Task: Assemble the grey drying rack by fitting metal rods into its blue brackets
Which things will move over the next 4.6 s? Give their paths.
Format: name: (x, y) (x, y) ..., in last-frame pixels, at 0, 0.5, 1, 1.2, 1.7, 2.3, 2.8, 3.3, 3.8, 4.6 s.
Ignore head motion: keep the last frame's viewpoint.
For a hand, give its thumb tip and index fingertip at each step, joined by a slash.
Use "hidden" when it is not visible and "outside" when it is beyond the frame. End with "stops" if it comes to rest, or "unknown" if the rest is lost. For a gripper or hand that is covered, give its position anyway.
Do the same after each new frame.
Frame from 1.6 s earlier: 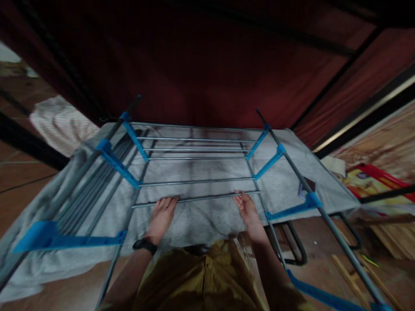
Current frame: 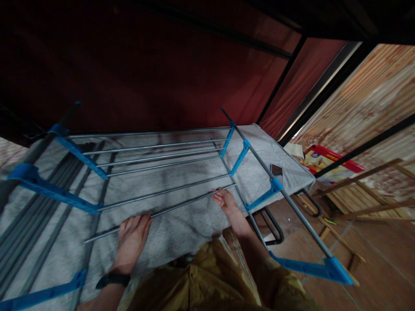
grey metal rod: (176, 206) (175, 207) (176, 206) (177, 205) (175, 208) (178, 209) (185, 206) (186, 207) (184, 205) (184, 204)
left hand: (151, 222)/(152, 216) (151, 222)/(152, 216) (152, 222)/(153, 216) (153, 222)/(154, 216) (152, 222)/(153, 219) (152, 222)/(158, 219) (150, 223)/(156, 218) (146, 225)/(154, 216) (148, 220)/(154, 211) (130, 224)/(133, 213)
right hand: (219, 189)/(220, 191) (218, 190)/(219, 190) (225, 187)/(227, 186) (228, 186)/(230, 186) (227, 191)/(229, 191) (219, 200)/(220, 197) (219, 198)/(220, 196) stops

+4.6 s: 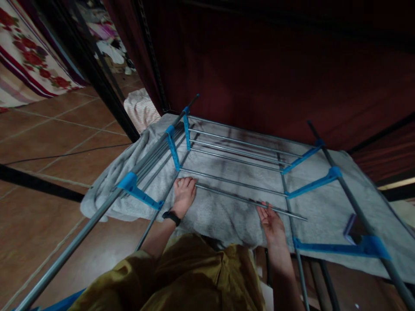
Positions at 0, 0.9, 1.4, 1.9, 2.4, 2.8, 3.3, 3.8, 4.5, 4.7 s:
grey metal rod: (233, 196) (226, 191) (223, 191) (222, 192) (224, 194) (225, 185) (218, 173) (211, 172) (204, 167) (201, 164)
left hand: (193, 188)/(198, 181) (195, 183)/(193, 182) (190, 185)/(187, 185) (193, 185)/(189, 188) (201, 182)/(199, 184) (211, 173)/(208, 173) (219, 170)/(215, 166) (218, 173)/(213, 168) stops
right hand: (267, 207)/(269, 207) (260, 198)/(263, 200) (284, 202)/(286, 205) (289, 205)/(290, 207) (287, 216)/(292, 216) (289, 218)/(292, 218) (273, 215)/(274, 212) (266, 213)/(269, 210) (261, 212)/(262, 210) (257, 212)/(258, 210)

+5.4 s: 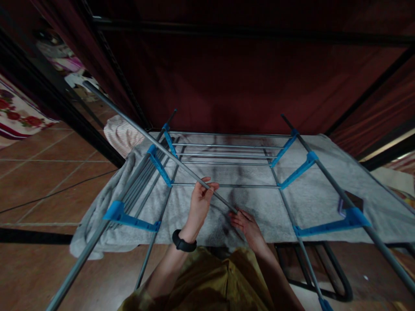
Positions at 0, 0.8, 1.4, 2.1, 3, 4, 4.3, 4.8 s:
grey metal rod: (182, 165) (185, 157) (218, 129) (227, 185) (222, 195) (225, 201) stops
left hand: (214, 187)/(209, 180) (221, 195)/(218, 189) (204, 199)/(208, 190) (191, 207)/(197, 200) (183, 209)/(193, 201) (183, 206)/(191, 201) (181, 205)/(186, 199) (175, 198)/(174, 192)
right hand: (239, 212)/(235, 210) (230, 215)/(229, 213) (241, 204)/(239, 202) (259, 188)/(259, 182) (271, 189)/(273, 192) (276, 202)/(279, 203) stops

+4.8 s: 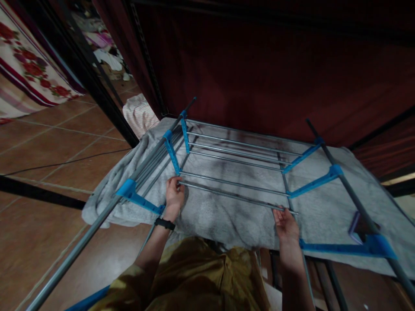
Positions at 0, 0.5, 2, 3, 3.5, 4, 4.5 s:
left hand: (182, 186)/(182, 180) (183, 184)/(174, 181) (205, 190)/(201, 190) (210, 193)/(205, 193) (214, 193)/(211, 197) (210, 200)/(219, 194) (204, 198)/(210, 193)
right hand: (285, 210)/(287, 212) (284, 208)/(286, 211) (270, 204)/(272, 207) (266, 206)/(269, 208) (250, 202)/(254, 203) (254, 205)/(257, 205) (263, 206)/(265, 206)

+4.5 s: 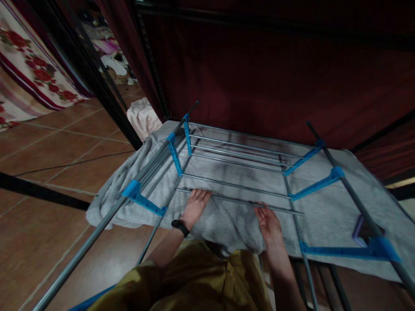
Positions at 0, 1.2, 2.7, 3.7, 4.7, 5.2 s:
grey metal rod: (235, 200) (228, 197) (229, 197) (230, 197) (226, 196) (234, 195)
left hand: (206, 199)/(212, 195) (199, 196)/(201, 191) (184, 185)/(178, 182) (197, 189)/(193, 188) (213, 194)/(208, 195) (226, 194)/(221, 193)
right hand: (266, 208)/(268, 209) (298, 210)/(295, 209) (282, 209)/(285, 211) (268, 208)/(271, 209) (262, 205)/(265, 204) (271, 204)/(275, 206)

